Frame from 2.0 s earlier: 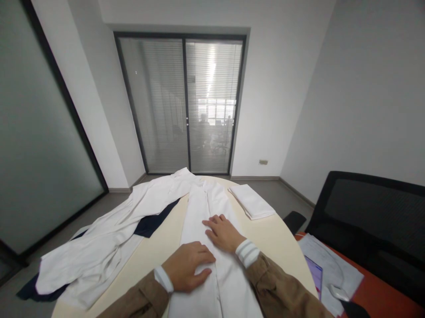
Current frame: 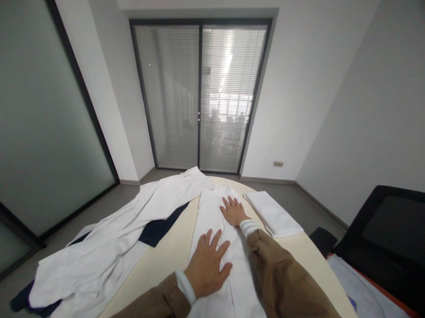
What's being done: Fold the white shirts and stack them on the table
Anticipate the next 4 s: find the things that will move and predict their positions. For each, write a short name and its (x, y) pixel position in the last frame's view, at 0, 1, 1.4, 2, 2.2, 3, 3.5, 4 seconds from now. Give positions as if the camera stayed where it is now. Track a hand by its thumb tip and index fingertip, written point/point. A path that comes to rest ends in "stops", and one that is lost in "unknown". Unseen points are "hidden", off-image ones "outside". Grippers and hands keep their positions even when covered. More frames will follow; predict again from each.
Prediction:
white shirt: (223, 235) (228, 252) (232, 251) (232, 248) (232, 249) (236, 254) (243, 273) outside
left hand: (231, 265)/(230, 243) (201, 220)/(198, 209) (203, 225)/(199, 231) (204, 221)/(200, 224) (203, 222)/(201, 223) (205, 215)/(204, 211) (197, 217)/(199, 219) (198, 251)/(202, 254)
right hand: (221, 207)/(224, 198) (242, 212)/(245, 204) (243, 218)/(249, 220) (243, 217)/(245, 213) (242, 218)/(244, 214) (239, 208)/(245, 209) (253, 213)/(245, 201) (291, 294)/(276, 286)

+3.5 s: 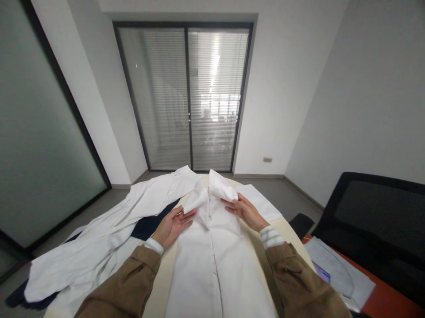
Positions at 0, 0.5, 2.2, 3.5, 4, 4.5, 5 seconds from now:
white shirt: (212, 240) (215, 266) (217, 274) (216, 274) (213, 277) (212, 276) (211, 274)
left hand: (183, 207)/(186, 209) (184, 236)/(188, 239) (184, 255)/(190, 248) (188, 274)/(197, 235) (185, 247)/(186, 244) (179, 227)/(181, 218) (178, 220)/(180, 217)
right hand: (232, 200)/(227, 191) (257, 259)/(247, 255) (248, 238)/(242, 238) (236, 219)/(233, 211) (238, 225)/(233, 218) (229, 230)/(227, 216) (229, 225)/(227, 213)

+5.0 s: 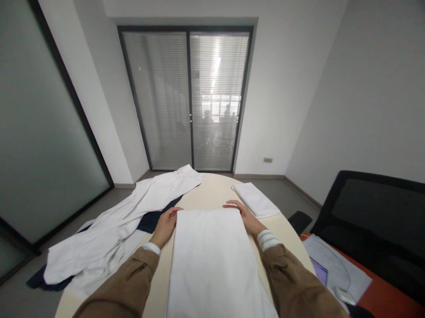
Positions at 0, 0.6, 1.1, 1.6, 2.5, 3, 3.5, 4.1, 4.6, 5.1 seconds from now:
white shirt: (212, 261) (214, 263) (215, 262) (214, 263) (216, 260) (215, 263) (211, 253) (208, 242) stops
left hand: (182, 213)/(184, 210) (179, 214)/(179, 217) (180, 213)/(178, 217) (180, 212)/(178, 213) (189, 236)/(184, 241) (189, 244)/(186, 243) (185, 231)/(182, 231) (183, 231)/(182, 213) (179, 232)/(182, 225) (182, 241)/(182, 227)
right hand: (229, 217)/(227, 207) (234, 207)/(230, 206) (234, 209)/(234, 206) (231, 221)/(229, 210) (231, 228)/(224, 214) (235, 231)/(226, 213) (232, 221)/(232, 205) (239, 233)/(230, 213) (240, 234)/(236, 220) (241, 238)/(234, 213)

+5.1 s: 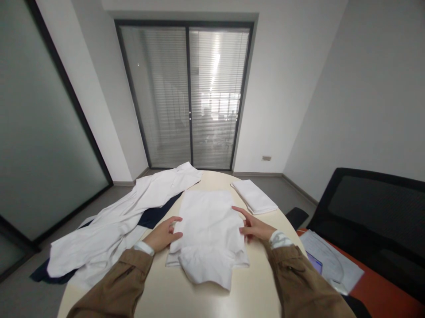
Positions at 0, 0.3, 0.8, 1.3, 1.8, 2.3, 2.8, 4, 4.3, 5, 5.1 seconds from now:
white shirt: (209, 236) (208, 236) (207, 224) (208, 217) (210, 219) (210, 219) (210, 220) (209, 228) (210, 231) (209, 246) (209, 246)
left hand: (183, 235)/(182, 222) (181, 239)/(182, 223) (184, 229)/(184, 220) (187, 229)/(187, 225) (189, 231)/(188, 227) (188, 227)/(186, 227) (189, 230)/(186, 231) (180, 236)/(180, 232) (177, 245)/(180, 239) (181, 225)/(177, 221) (181, 225)/(177, 217)
right hand: (240, 232)/(234, 208) (244, 243)/(231, 214) (232, 242)/(232, 208) (242, 226)/(241, 225) (244, 220)/(243, 218) (236, 216)/(238, 213) (237, 226)/(241, 225) (236, 241)/(230, 227) (234, 235)/(233, 236) (233, 226)/(242, 235) (233, 218)/(240, 227)

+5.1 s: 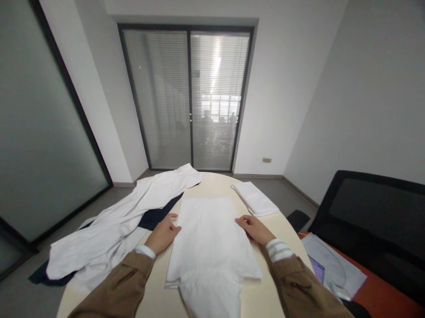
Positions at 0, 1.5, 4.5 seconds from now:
white shirt: (210, 249) (212, 258) (212, 238)
left hand: (182, 227)/(178, 219) (183, 210)/(185, 205) (189, 223)/(191, 212)

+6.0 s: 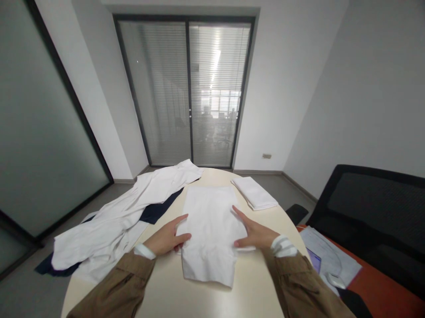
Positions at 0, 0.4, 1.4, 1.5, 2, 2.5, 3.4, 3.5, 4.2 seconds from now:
white shirt: (211, 231) (211, 229) (211, 220) (211, 220) (212, 219) (211, 221) (209, 225) (209, 225) (212, 233)
left hand: (191, 236)/(188, 219) (192, 231)/(190, 226) (191, 224)/(188, 215) (192, 223)/(188, 216) (193, 226)/(190, 228) (189, 233)/(188, 240) (184, 254)/(185, 245) (184, 252)/(180, 251) (211, 254)/(218, 234)
right hand: (236, 244)/(233, 209) (234, 235)/(230, 229) (235, 226)/(234, 213) (235, 226)/(233, 213) (238, 228)/(240, 226) (238, 249)/(234, 247) (227, 232)/(220, 215) (222, 248)/(215, 221) (227, 251)/(221, 239)

